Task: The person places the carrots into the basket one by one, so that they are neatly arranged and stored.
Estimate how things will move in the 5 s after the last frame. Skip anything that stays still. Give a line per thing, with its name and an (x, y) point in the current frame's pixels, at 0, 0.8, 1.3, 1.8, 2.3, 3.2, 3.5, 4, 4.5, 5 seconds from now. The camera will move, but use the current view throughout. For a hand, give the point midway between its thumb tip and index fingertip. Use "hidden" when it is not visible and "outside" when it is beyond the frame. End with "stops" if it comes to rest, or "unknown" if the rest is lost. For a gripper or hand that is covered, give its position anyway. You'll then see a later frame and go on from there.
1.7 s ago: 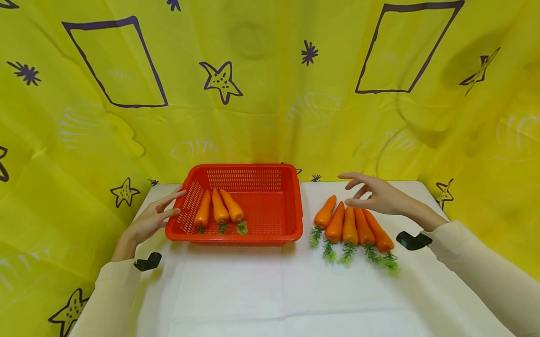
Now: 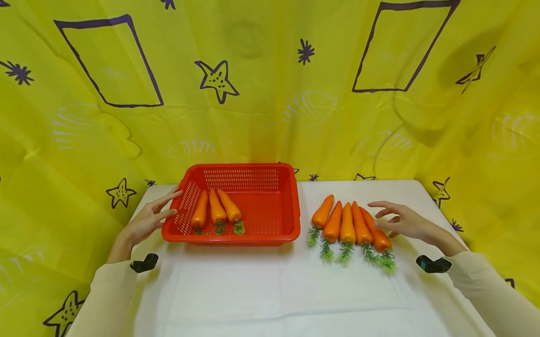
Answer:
orange toy carrot: (375, 231) (376, 233) (375, 232) (376, 232) (379, 231) (386, 206) (387, 201) (373, 194) (344, 186) (312, 180)
right hand: (377, 216) (373, 224) (373, 224) (373, 224) (375, 222) (386, 198) (387, 193) (373, 187) (342, 179) (310, 173)

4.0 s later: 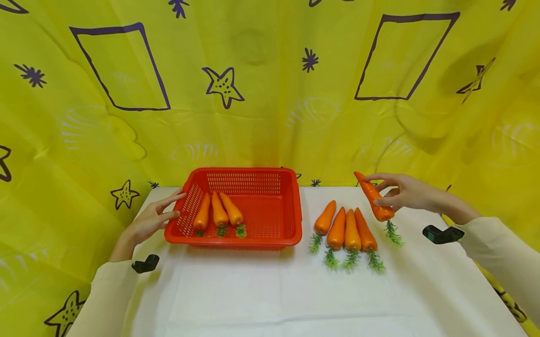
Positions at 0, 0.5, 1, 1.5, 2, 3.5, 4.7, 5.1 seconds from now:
orange toy carrot: (375, 198) (346, 190) (315, 183) (290, 183) (273, 185) (242, 210) stops
right hand: (375, 192) (344, 184) (313, 178) (287, 176) (269, 181) (237, 204) stops

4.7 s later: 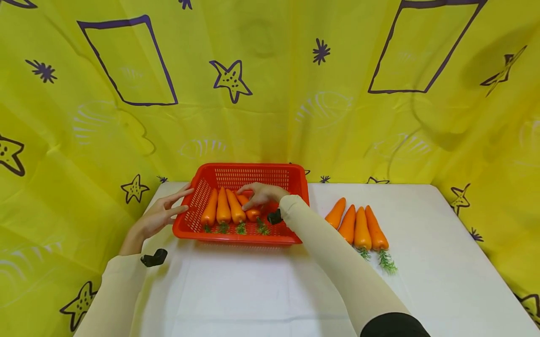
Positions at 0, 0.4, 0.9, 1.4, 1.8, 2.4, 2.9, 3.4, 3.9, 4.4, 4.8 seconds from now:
orange toy carrot: (376, 230) (376, 230) (376, 230) (376, 230) (376, 230) (376, 230) (376, 230) (376, 230) (376, 230) (394, 234) (393, 233)
right hand: (242, 203) (243, 202) (249, 198) (271, 187) (306, 186) (360, 190) (370, 195) (376, 198) (386, 211) (388, 222) (388, 224)

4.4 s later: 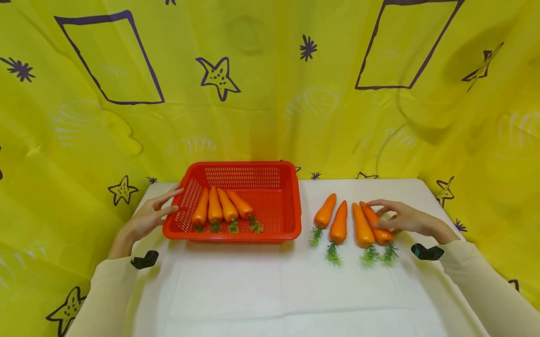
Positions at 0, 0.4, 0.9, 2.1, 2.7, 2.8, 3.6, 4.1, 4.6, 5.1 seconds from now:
orange toy carrot: (378, 226) (377, 225) (377, 225) (383, 213) (382, 202) (378, 200) (321, 182) (281, 179) (259, 186) (251, 197)
right hand: (377, 216) (377, 218) (376, 218) (377, 204) (376, 193) (373, 191) (318, 175) (278, 173) (255, 182) (249, 191)

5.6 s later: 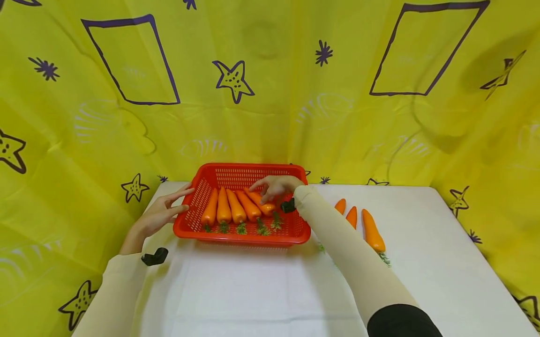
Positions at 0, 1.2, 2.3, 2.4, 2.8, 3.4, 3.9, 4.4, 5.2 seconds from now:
right hand: (258, 198) (254, 202) (268, 188) (274, 186) (305, 183) (357, 188) (383, 194) (382, 202) (375, 223)

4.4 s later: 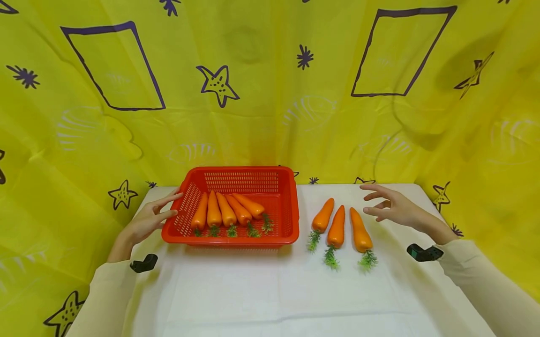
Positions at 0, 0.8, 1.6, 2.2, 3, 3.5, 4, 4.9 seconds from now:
orange toy carrot: (359, 231) (358, 230) (355, 230) (356, 231) (363, 220) (343, 201) (298, 187) (227, 196)
right hand: (367, 200) (362, 221) (356, 222) (356, 223) (359, 211) (342, 192) (300, 177) (226, 190)

